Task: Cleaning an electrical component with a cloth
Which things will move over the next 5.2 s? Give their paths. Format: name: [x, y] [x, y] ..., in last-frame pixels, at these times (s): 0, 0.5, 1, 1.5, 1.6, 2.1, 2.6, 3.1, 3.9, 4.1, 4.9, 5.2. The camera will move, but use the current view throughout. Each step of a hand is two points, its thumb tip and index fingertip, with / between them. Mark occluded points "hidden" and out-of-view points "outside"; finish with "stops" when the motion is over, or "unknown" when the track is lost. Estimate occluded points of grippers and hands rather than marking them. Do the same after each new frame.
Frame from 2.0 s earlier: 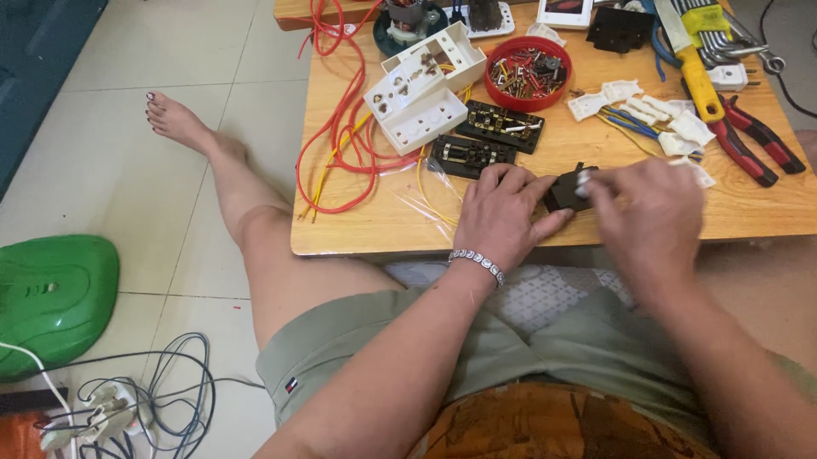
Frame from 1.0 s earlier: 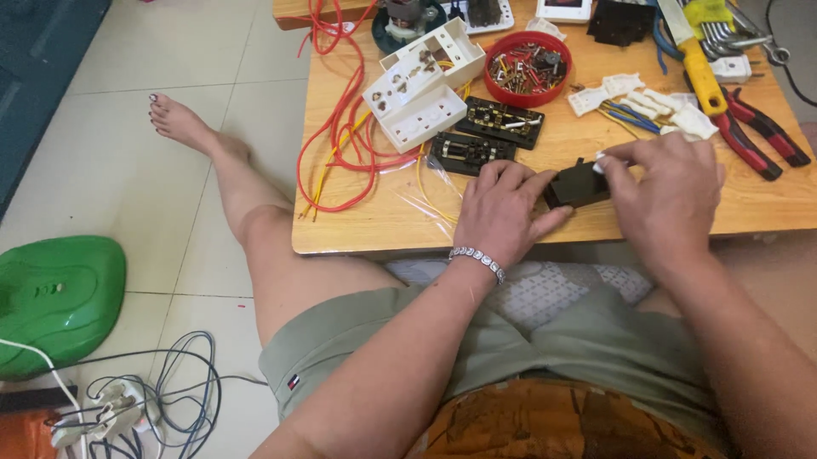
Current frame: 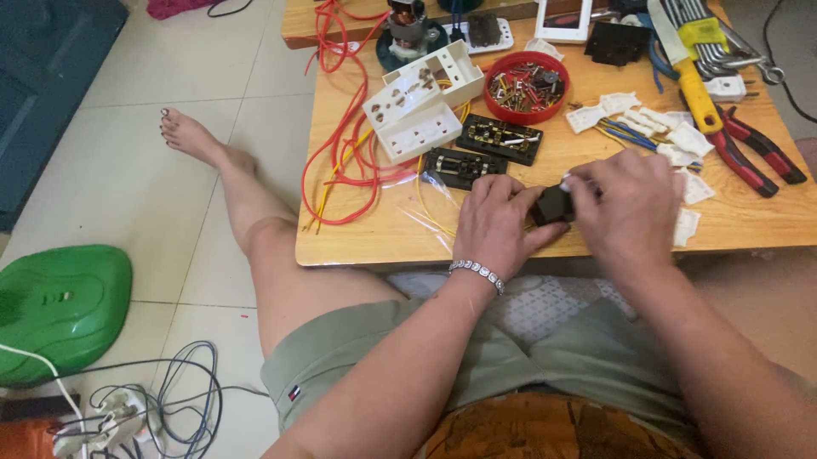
black circuit breaker: [554, 205] [549, 209] [547, 212] [544, 216] [543, 215] [549, 207] [547, 207] [559, 197] [549, 196] [558, 195] [555, 184] [547, 199]
small white cleaning cloth: [567, 184] [556, 191] [550, 193] [540, 192] [540, 200] [557, 197] [557, 196] [585, 188] [559, 177] [582, 163] [534, 194] [572, 183]
left hand: [559, 228]/[539, 194] [558, 228]/[544, 194] [555, 230]/[543, 196] [556, 233]/[541, 205] [552, 232]/[540, 202] [559, 226]/[538, 194] [558, 227]/[539, 193] [563, 214]/[540, 187] [559, 228]/[542, 179] [551, 228]/[544, 178] [537, 212]/[534, 188] [547, 221]/[537, 187]
right hand: [573, 179]/[582, 181] [564, 188]/[570, 187] [557, 189]/[565, 189] [545, 200]/[548, 193] [546, 210]/[548, 202] [564, 200]/[572, 199] [566, 195]/[575, 193] [591, 192]/[597, 182] [562, 184]/[564, 175] [586, 163]/[589, 154] [534, 201]/[533, 181] [569, 189]/[570, 172]

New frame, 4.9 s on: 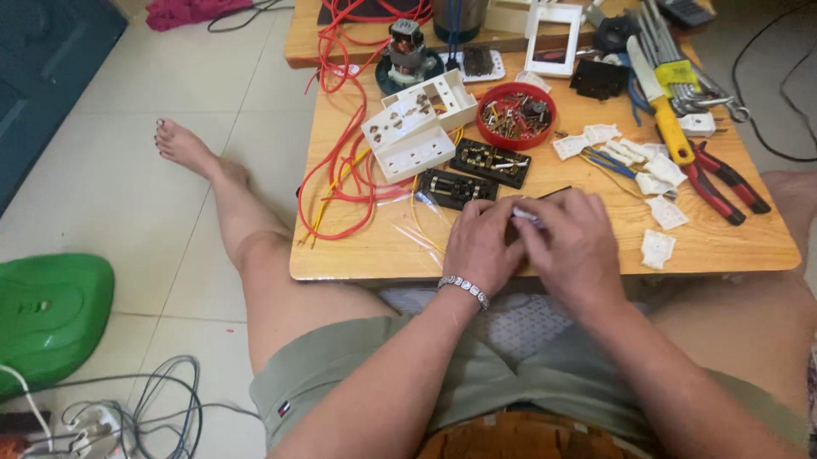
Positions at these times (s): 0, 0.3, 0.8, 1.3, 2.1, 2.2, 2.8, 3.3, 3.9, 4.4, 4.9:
black circuit breaker: [543, 205] [535, 219] [542, 218] [542, 217] [541, 220] [542, 222] [545, 218] [542, 219] [543, 217] [545, 210] [542, 209]
small white cleaning cloth: [523, 214] [558, 204] [560, 209] [566, 205] [563, 215] [568, 216] [577, 208] [575, 208] [582, 221] [581, 185] [596, 196]
left hand: [525, 231]/[523, 208] [535, 240]/[526, 207] [538, 241]/[525, 215] [541, 241]/[522, 214] [534, 243]/[531, 204] [534, 245]/[532, 204] [543, 241]/[529, 207] [541, 242]/[528, 208] [541, 240]/[528, 205] [545, 233]/[524, 200] [542, 228]/[525, 194]
right hand: [523, 220]/[522, 202] [556, 210]/[557, 194] [566, 219]/[564, 203] [571, 211]/[571, 197] [568, 223]/[564, 207] [575, 225]/[570, 209] [589, 216]/[586, 209] [586, 214]/[587, 211] [591, 224]/[588, 225] [595, 183]/[587, 181] [607, 196]/[608, 192]

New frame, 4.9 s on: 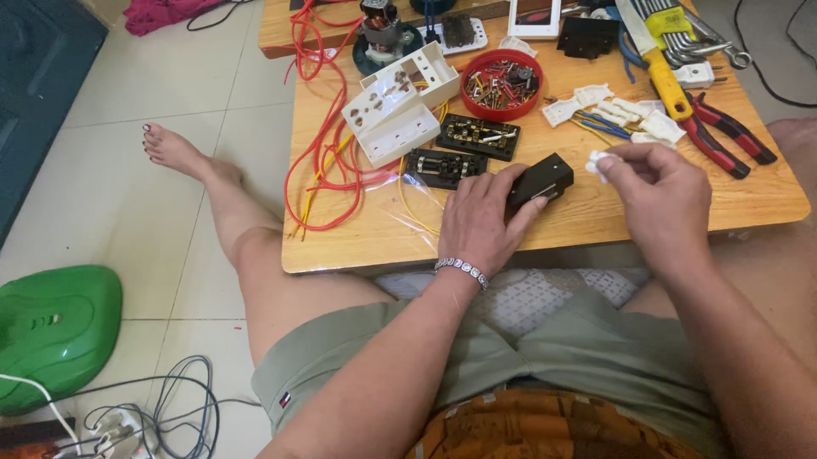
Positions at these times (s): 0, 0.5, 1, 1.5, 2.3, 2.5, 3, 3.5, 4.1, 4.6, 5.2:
black circuit breaker: [540, 182] [543, 199] [543, 195] [541, 194] [541, 195] [538, 195] stops
small white cleaning cloth: [596, 164] [562, 173] [567, 173] [563, 183] [562, 176] [555, 180] [554, 177] [554, 177] [553, 183] [556, 177] [553, 184]
left hand: [541, 202]/[521, 168] [550, 222]/[524, 187] [546, 218]/[525, 185] [549, 218]/[519, 188] [547, 219]/[518, 185] [548, 218]/[520, 180] [549, 220]/[517, 183] stops
right hand: [608, 164]/[609, 160] [570, 176]/[577, 171] [573, 180]/[580, 175] [569, 191]/[576, 188] [569, 176]/[581, 176] [562, 181]/[569, 178] [562, 176]/[572, 174] [559, 187]/[556, 171] [562, 190]/[553, 180] stops

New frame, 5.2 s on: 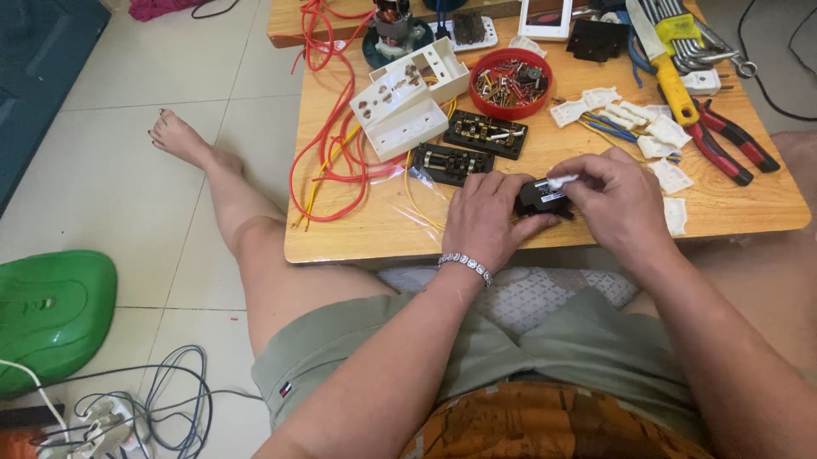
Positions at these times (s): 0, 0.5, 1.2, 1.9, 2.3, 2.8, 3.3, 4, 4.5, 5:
small white cleaning cloth: [560, 182] [559, 185] [559, 177] [564, 174] [530, 183] [533, 194] [585, 163] [550, 169] [543, 174] [584, 195]
left hand: [555, 220]/[525, 185] [553, 219]/[526, 184] [549, 224]/[531, 183] [548, 224]/[528, 185] [542, 218]/[522, 185] [537, 218]/[527, 187] [554, 202]/[530, 174] [549, 218]/[528, 191] stops
right hand: [567, 188]/[558, 178] [562, 196]/[562, 186] [564, 188]/[565, 175] [567, 181]/[571, 173] [537, 184]/[544, 182] [545, 198]/[544, 192] [593, 163]/[599, 163] [562, 171]/[565, 167] [554, 175]/[555, 172] [595, 201]/[601, 196]

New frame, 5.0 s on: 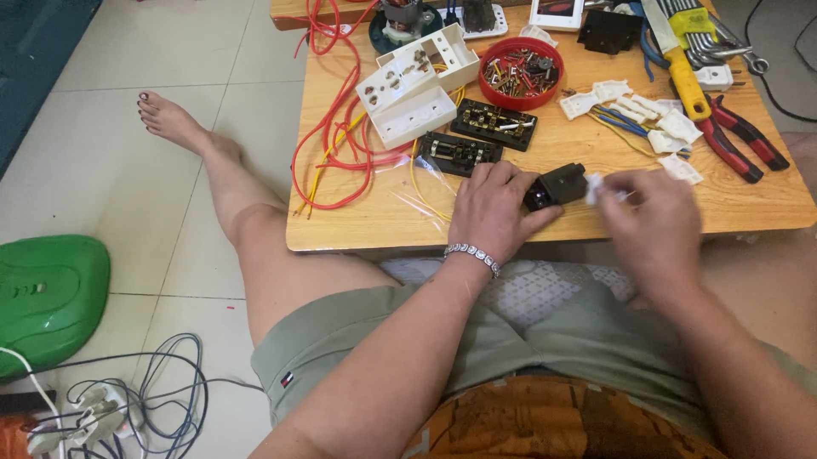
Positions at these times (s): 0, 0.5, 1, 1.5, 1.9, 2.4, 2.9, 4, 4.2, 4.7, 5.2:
black circuit breaker: [557, 187] [559, 190] [561, 191] [560, 189] [560, 190] [557, 189] [562, 187] [547, 175] stops
small white cleaning cloth: [594, 189] [578, 172] [578, 162] [590, 158] [580, 164] [597, 195] [582, 162] [586, 142] [582, 147] [569, 163] [573, 156]
left hand: [556, 210]/[534, 183] [557, 213]/[536, 182] [555, 215]/[535, 185] [555, 214]/[535, 183] [554, 214]/[534, 185] [555, 212]/[535, 183] [556, 212]/[535, 184] [547, 204]/[533, 164] stops
right hand: [605, 195]/[611, 190] [596, 176]/[583, 168] [586, 163]/[584, 158] [607, 158]/[604, 153] [584, 163]/[584, 168] [597, 180]/[603, 190] [588, 164]/[589, 169] [598, 135]/[590, 128] [594, 136]/[584, 133] [576, 176]/[563, 152] [582, 162]/[584, 153]

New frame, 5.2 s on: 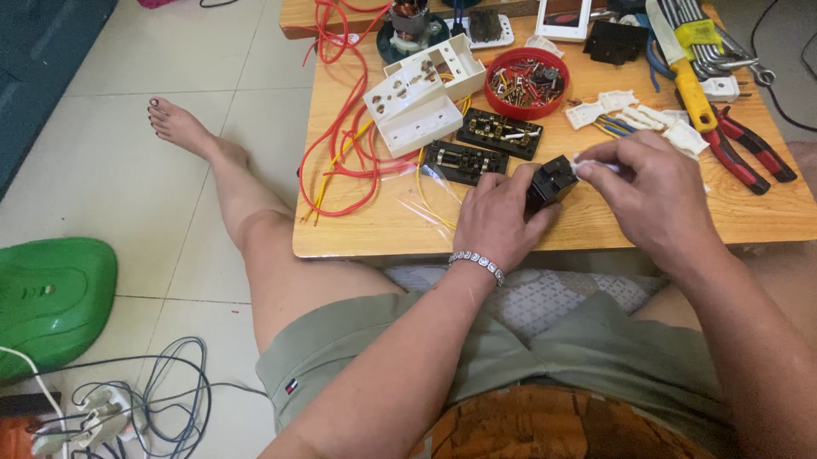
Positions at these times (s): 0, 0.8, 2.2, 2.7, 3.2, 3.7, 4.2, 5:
small white cleaning cloth: [578, 164] [555, 171] [562, 156] [554, 162] [568, 165] [567, 159] [561, 166] [571, 196]
left hand: [554, 210]/[536, 173] [554, 211]/[534, 182] [554, 211]/[537, 179] [555, 212]/[534, 181] [575, 227]/[537, 155] [567, 229]/[544, 169] stops
right hand: [588, 171]/[589, 162] [560, 170]/[560, 163] [564, 158]/[567, 149] [560, 160]/[561, 154] [567, 172]/[568, 162] [571, 163]/[576, 152] [569, 172]/[568, 160] [580, 202]/[583, 200]

